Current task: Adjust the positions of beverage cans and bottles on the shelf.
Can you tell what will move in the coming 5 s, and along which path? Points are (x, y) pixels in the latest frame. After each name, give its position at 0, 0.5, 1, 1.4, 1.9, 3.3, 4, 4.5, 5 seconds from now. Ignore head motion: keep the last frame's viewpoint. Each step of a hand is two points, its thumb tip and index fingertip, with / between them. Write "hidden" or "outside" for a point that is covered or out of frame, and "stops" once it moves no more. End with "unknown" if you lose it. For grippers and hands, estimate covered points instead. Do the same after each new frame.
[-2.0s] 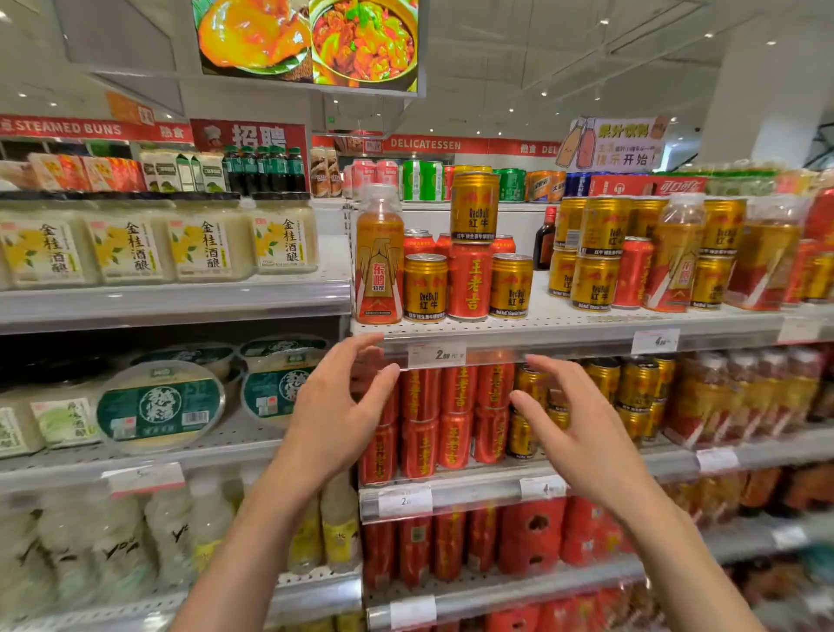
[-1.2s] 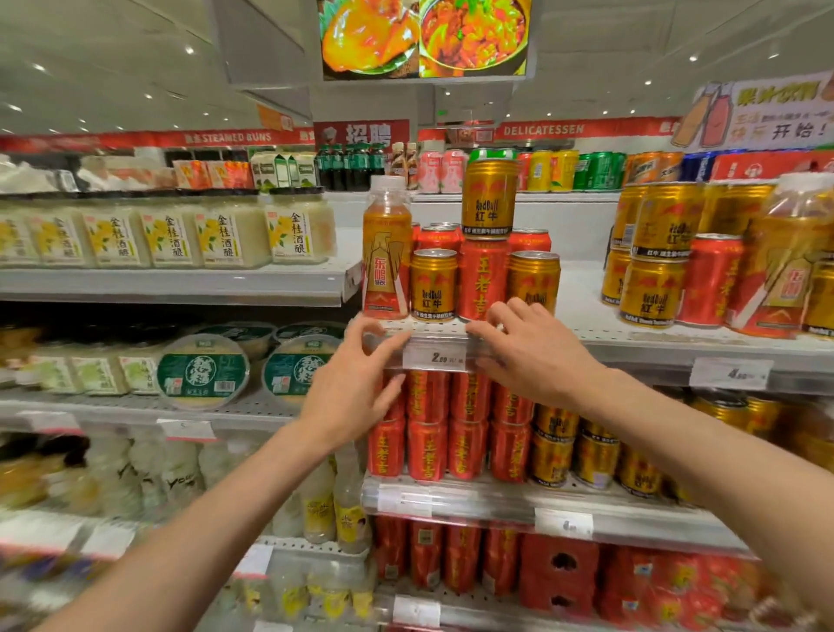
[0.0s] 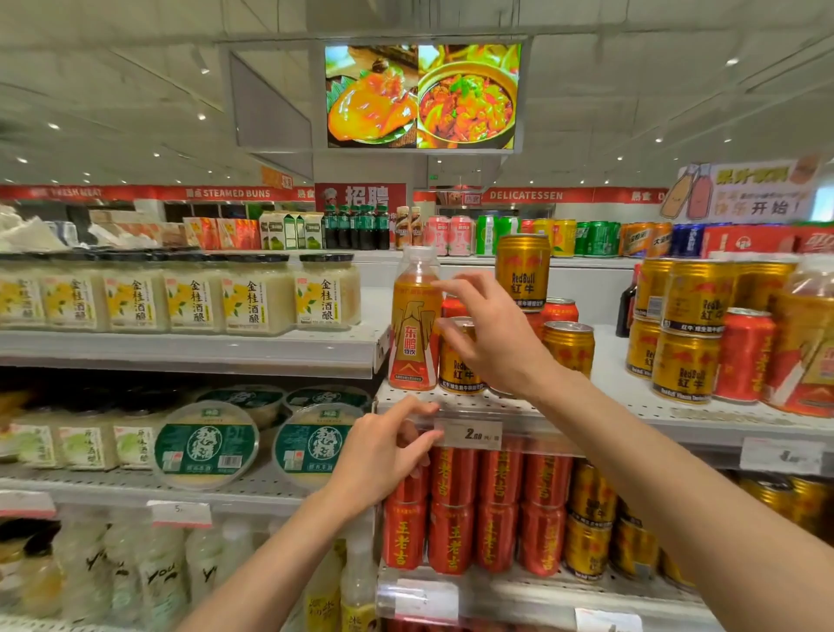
left hand: (442, 432)/(437, 409) (441, 431)/(436, 409) (442, 431)/(436, 410) (445, 432)/(437, 410) (446, 432)/(436, 410) (462, 433)/(447, 417) stops
right hand: (439, 321)/(435, 284) (413, 361)/(414, 281) (419, 359)/(414, 278) (478, 372)/(473, 319) (459, 384)/(466, 324) (507, 294)/(548, 261) (513, 333)/(545, 287) (503, 383)/(553, 319) (542, 374)/(582, 322)

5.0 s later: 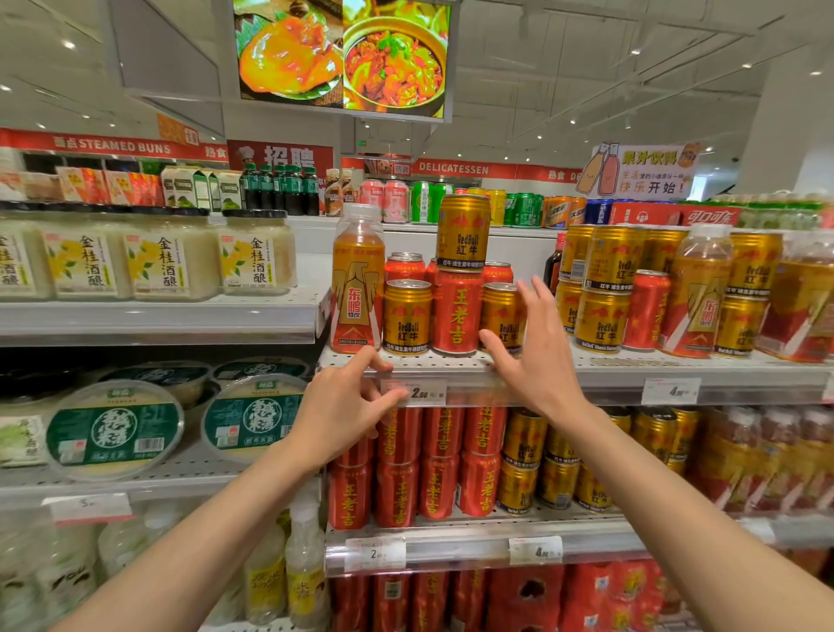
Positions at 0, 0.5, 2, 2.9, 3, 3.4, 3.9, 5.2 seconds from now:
left hand: (408, 390)/(390, 373) (409, 389)/(389, 373) (591, 496)/(579, 476) (664, 379)/(646, 405) (662, 380)/(645, 407) (664, 379)/(648, 405) (668, 382)/(644, 389) (665, 381)/(644, 368)
right hand: (482, 331)/(518, 281) (502, 334)/(524, 289) (689, 516)/(673, 500) (709, 377)/(699, 366) (704, 374)/(697, 367) (699, 373)/(699, 368) (691, 345)/(688, 344) (619, 310)/(643, 247)

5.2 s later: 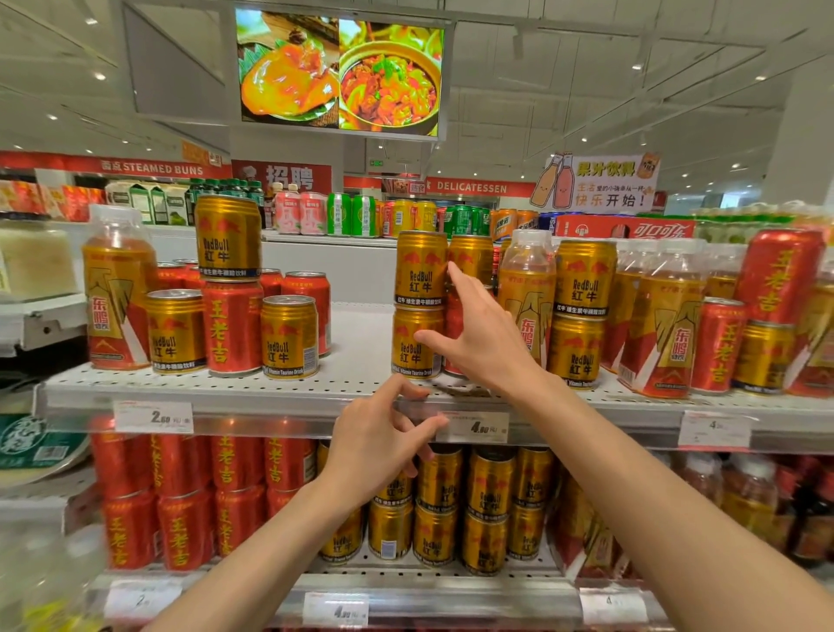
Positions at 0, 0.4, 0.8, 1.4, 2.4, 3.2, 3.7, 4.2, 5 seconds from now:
right hand: (412, 328)/(452, 256) (423, 348)/(454, 267) (460, 345)/(478, 279) (457, 334)/(473, 276) (471, 346)/(488, 299) (498, 358)/(554, 315) (567, 335)/(603, 305) (562, 304)/(614, 285) (554, 379)/(586, 324)

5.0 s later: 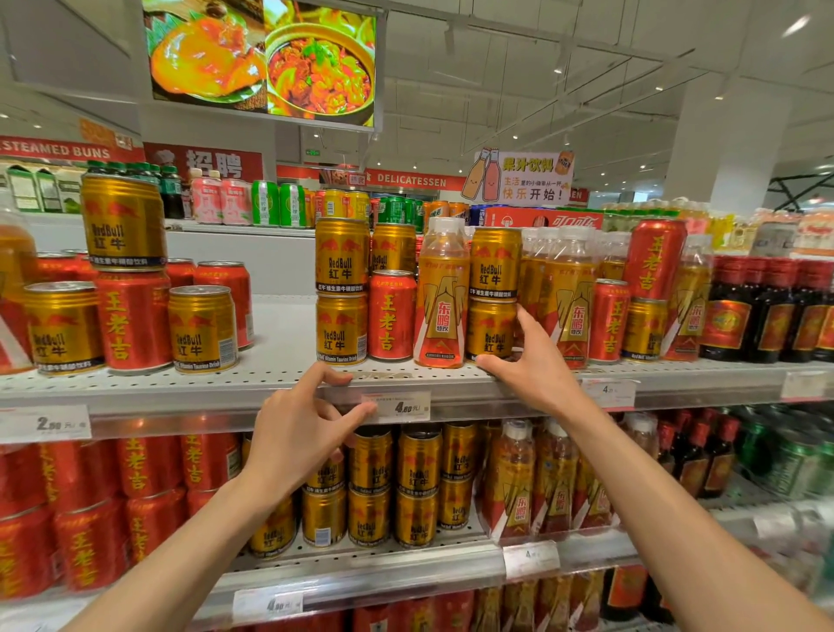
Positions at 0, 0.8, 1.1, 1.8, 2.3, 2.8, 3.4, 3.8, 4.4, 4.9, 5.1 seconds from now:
left hand: (376, 400)/(352, 383) (375, 406)/(352, 374) (424, 484)/(415, 447) (606, 443)/(590, 426) (596, 368)/(580, 408) (598, 370)/(581, 406) (598, 372)/(582, 403) (601, 375)/(574, 367) (600, 375)/(576, 376) stops
right hand: (471, 357)/(500, 305) (487, 415)/(511, 362) (507, 510)/(506, 464) (666, 454)/(645, 443) (636, 375)/(631, 365) (623, 369)/(622, 372) (638, 331)/(637, 326) (589, 318)/(601, 251) (590, 330)/(607, 248) (611, 333)/(627, 275) (607, 333)/(626, 275)

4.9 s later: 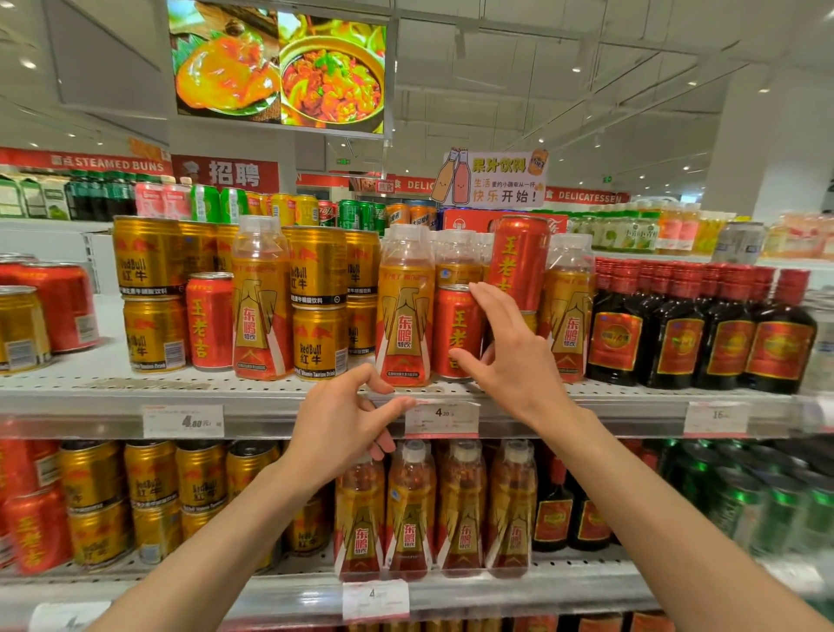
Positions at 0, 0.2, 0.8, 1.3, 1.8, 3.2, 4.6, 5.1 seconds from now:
left hand: (415, 396)/(390, 397) (414, 396)/(389, 397) (416, 395)/(389, 399) (416, 395)/(387, 399) (415, 396)/(388, 400) (416, 395)/(389, 400) (427, 418)/(396, 390) (440, 495)/(422, 448)
right hand: (452, 347)/(475, 281) (448, 347)/(473, 281) (500, 341)/(522, 302) (493, 288)/(552, 235) (505, 298)/(548, 241) (544, 347)/(595, 317) (540, 466)/(566, 407) (532, 534)/(525, 501)

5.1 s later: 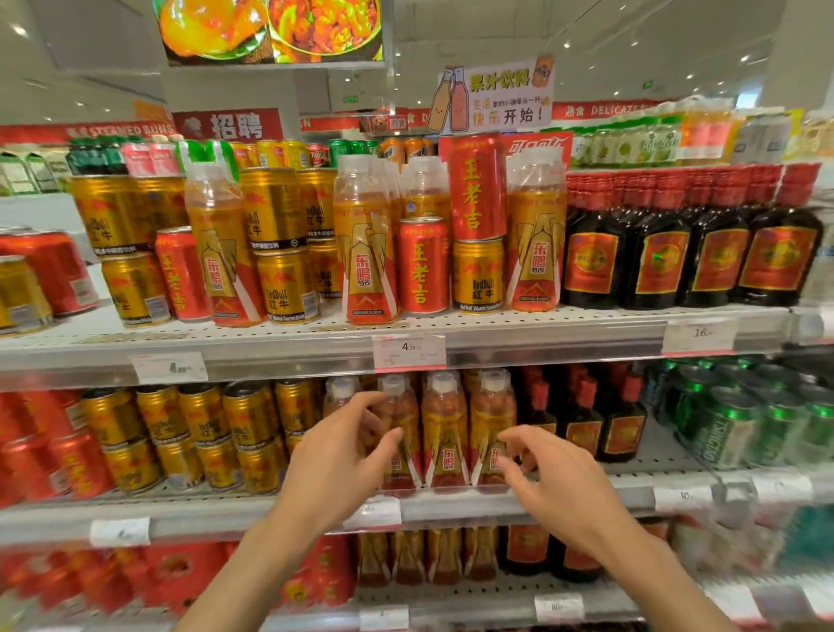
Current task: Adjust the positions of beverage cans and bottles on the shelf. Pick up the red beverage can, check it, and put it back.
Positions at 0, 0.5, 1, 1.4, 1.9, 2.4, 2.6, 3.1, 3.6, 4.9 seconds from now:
red Wanglaoji herbal tea can: (424, 266) (424, 266) (422, 266) (429, 275) (429, 343) (231, 380) (114, 385) outside outside outside
left hand: (403, 422)/(389, 381) (357, 345)/(350, 308) (358, 336)/(356, 306) (366, 336)/(356, 308) (407, 380)/(392, 332) (167, 431)/(170, 378) (27, 443)/(34, 391) outside outside outside
right hand: (497, 453)/(494, 425) (437, 310)/(441, 294) (407, 250)/(429, 222) (410, 249)/(453, 240) (441, 305)/(474, 314) (203, 342)/(249, 352) (60, 347)/(115, 356) outside outside outside

